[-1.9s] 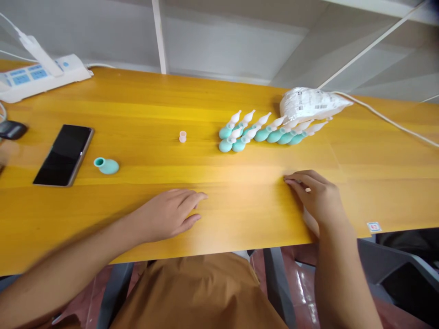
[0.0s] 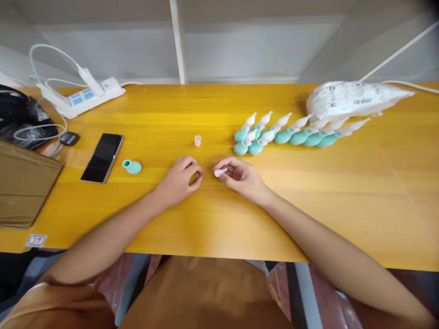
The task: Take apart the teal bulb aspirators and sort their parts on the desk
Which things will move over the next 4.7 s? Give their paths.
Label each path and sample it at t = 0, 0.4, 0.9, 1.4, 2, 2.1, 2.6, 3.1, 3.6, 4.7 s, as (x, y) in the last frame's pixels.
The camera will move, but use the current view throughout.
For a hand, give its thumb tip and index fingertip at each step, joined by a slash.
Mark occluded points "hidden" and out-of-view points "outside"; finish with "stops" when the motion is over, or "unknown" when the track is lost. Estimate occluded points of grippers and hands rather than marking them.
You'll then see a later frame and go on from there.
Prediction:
white pointed nozzle tip: (220, 172) (220, 172) (209, 183) (208, 186) (208, 186) (209, 185) (207, 188) (207, 189) (207, 192) (216, 172)
tiny translucent valve cap: hidden (204, 181) (205, 185) hidden hidden hidden hidden hidden hidden (197, 175)
left hand: (200, 176)/(202, 175) (201, 181)/(202, 182) (206, 185)/(203, 186) (205, 184)/(205, 186) (208, 187)/(203, 185) (207, 187)/(202, 184) (207, 192)/(203, 190) (208, 193)/(204, 190) (207, 195)/(206, 194) (189, 172)/(193, 165)
right hand: (214, 177)/(216, 170) (216, 177)/(217, 170) (213, 185)/(211, 180) (210, 187)/(210, 184) (211, 187)/(211, 185) (212, 186)/(212, 184) (211, 190)/(211, 191) (210, 191)/(211, 192) (209, 193)/(211, 193) (218, 170)/(220, 170)

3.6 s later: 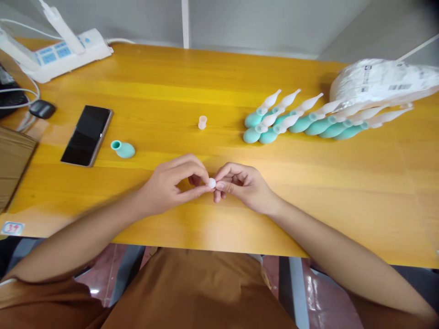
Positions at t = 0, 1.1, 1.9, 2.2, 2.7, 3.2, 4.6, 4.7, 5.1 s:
white pointed nozzle tip: (212, 184) (227, 162) (220, 165) (224, 166) stops
clear plastic connector tube: (202, 122) (202, 122) (202, 122) (203, 122) (215, 163) (229, 167) (224, 176) stops
tiny translucent valve cap: hidden (199, 163) (199, 163) (199, 163) (199, 162) (200, 161) (214, 175) stops
left hand: (211, 187)/(210, 186) (189, 159)/(195, 151) (196, 150)/(194, 122) (200, 128)/(206, 119) (215, 169)/(212, 158) (201, 161)/(201, 157) (211, 177)/(216, 178) stops
right hand: (215, 185)/(215, 185) (227, 159)/(227, 158) (225, 161)/(221, 164) (233, 164)/(224, 160) (219, 169)/(218, 159) (225, 171)/(228, 166) (218, 182)/(216, 178) stops

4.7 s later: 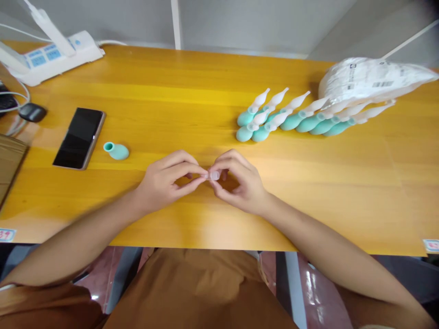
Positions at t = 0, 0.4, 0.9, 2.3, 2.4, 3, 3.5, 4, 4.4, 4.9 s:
white pointed nozzle tip: (216, 165) (216, 165) (216, 165) (216, 165) (216, 165) (216, 165) (221, 165) (213, 172) (212, 174) (211, 179)
clear plastic connector tube: (215, 175) (215, 175) (213, 177) (204, 180) (205, 180) (194, 168) (200, 171) (197, 172) (198, 174) (198, 178)
left hand: (204, 177)/(209, 177) (206, 177)/(209, 176) (206, 179)/(206, 176) (204, 189)/(209, 175) (205, 191)/(209, 175) (200, 171)/(197, 167) (205, 179)/(203, 168) (207, 177)/(203, 172) (209, 179)/(203, 175) (210, 186)/(204, 182)
right hand: (211, 181)/(209, 177) (212, 181)/(210, 176) (211, 182)/(207, 177) (214, 187)/(205, 184) (212, 186)/(207, 182) (213, 173)/(211, 162) (213, 173)/(220, 168) (215, 178)/(211, 174) (221, 177)/(212, 181) (216, 184)/(219, 189)

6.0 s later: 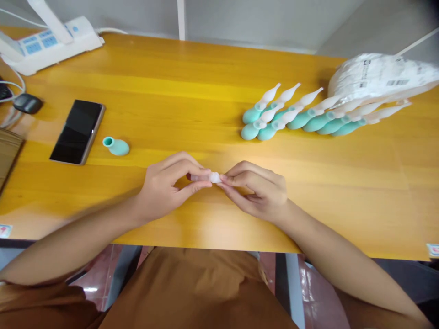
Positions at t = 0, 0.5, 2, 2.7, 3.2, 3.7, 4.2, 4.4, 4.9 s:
teal rubber bulb: (117, 146) (117, 146) (117, 146) (117, 146) (114, 148) (169, 154) (194, 167) (195, 170) (191, 167)
white pointed nozzle tip: (215, 177) (217, 182) (219, 180) (221, 179) (229, 186) (239, 172) (247, 162) (241, 166) (238, 172)
clear plastic connector tube: (200, 177) (205, 181) (206, 184) (203, 182) (215, 191) (220, 179) (224, 165) (220, 169) (217, 172)
left hand: (213, 183)/(208, 178) (213, 188)/(211, 183) (213, 180)/(210, 179) (199, 167)/(201, 170) (130, 156)/(118, 144) (170, 160)/(169, 150) (194, 173)/(198, 164) (197, 174)/(198, 166) (196, 170)/(199, 166)
right hand: (220, 184)/(223, 189) (225, 186)/(226, 192) (222, 186)/(214, 178) (226, 181)/(217, 178) (228, 172)/(223, 199) (243, 154)/(241, 178) (253, 154)/(250, 174) (247, 161)/(246, 179) (241, 173)/(244, 186)

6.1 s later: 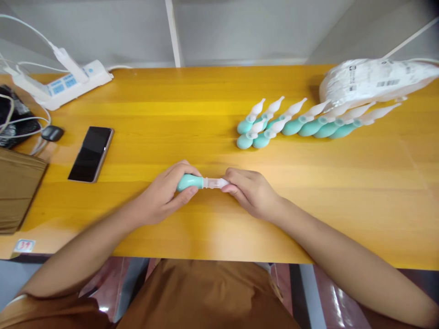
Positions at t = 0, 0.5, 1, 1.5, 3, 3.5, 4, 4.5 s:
teal rubber bulb: (189, 183) (191, 183) (189, 185) (190, 187) (194, 174) stops
white pointed nozzle tip: (223, 183) (222, 184) (219, 186) (218, 187) (192, 165) (193, 169) stops
left hand: (196, 187)/(199, 180) (198, 186)/(200, 181) (196, 186)/(198, 177) (203, 191)/(196, 183) (192, 175)/(193, 172) (191, 184)/(194, 171) (195, 184)/(195, 170) (196, 180)/(197, 172)
right hand: (223, 189)/(228, 194) (221, 190)/(224, 191) (218, 191)/(218, 191) (216, 193)/(214, 186) (226, 176)/(218, 178) (228, 181)/(220, 182) (228, 181)/(220, 181) (229, 182)/(223, 182)

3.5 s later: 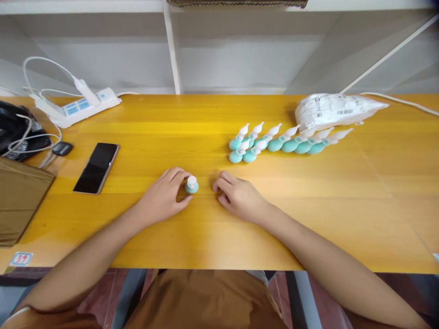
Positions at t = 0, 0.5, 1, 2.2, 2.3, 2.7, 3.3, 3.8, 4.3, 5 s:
teal rubber bulb: (192, 187) (192, 187) (192, 188) (191, 203) (191, 203) (192, 208) (194, 209) (195, 208) (189, 199) (190, 197)
white pointed nozzle tip: (192, 181) (192, 181) (191, 181) (211, 185) (210, 185) (208, 187) (209, 189) (212, 188) (200, 178) (211, 187)
clear plastic connector tube: hidden hidden hidden (203, 193) (203, 193) (202, 195) (202, 197) (205, 197) (195, 187) (201, 191)
tiny translucent valve cap: hidden hidden hidden (207, 195) (206, 195) (206, 198) (207, 198) (210, 198) (200, 187) (204, 195)
left hand: (190, 195)/(193, 182) (194, 195)/(193, 182) (195, 191)/(195, 183) (200, 207)/(195, 204) (201, 209)/(196, 203) (205, 216)/(202, 203) (206, 213)/(196, 199) (212, 217)/(201, 205) (202, 201)/(196, 192) (202, 196)/(199, 191)
right hand: (223, 192)/(216, 193) (224, 192)/(216, 191) (224, 192)/(219, 193) (206, 202)/(214, 202) (206, 201)/(213, 201) (206, 201)/(210, 201) (204, 200)/(210, 204) (207, 203)/(216, 203) (212, 201)/(214, 205) (218, 193)/(213, 187)

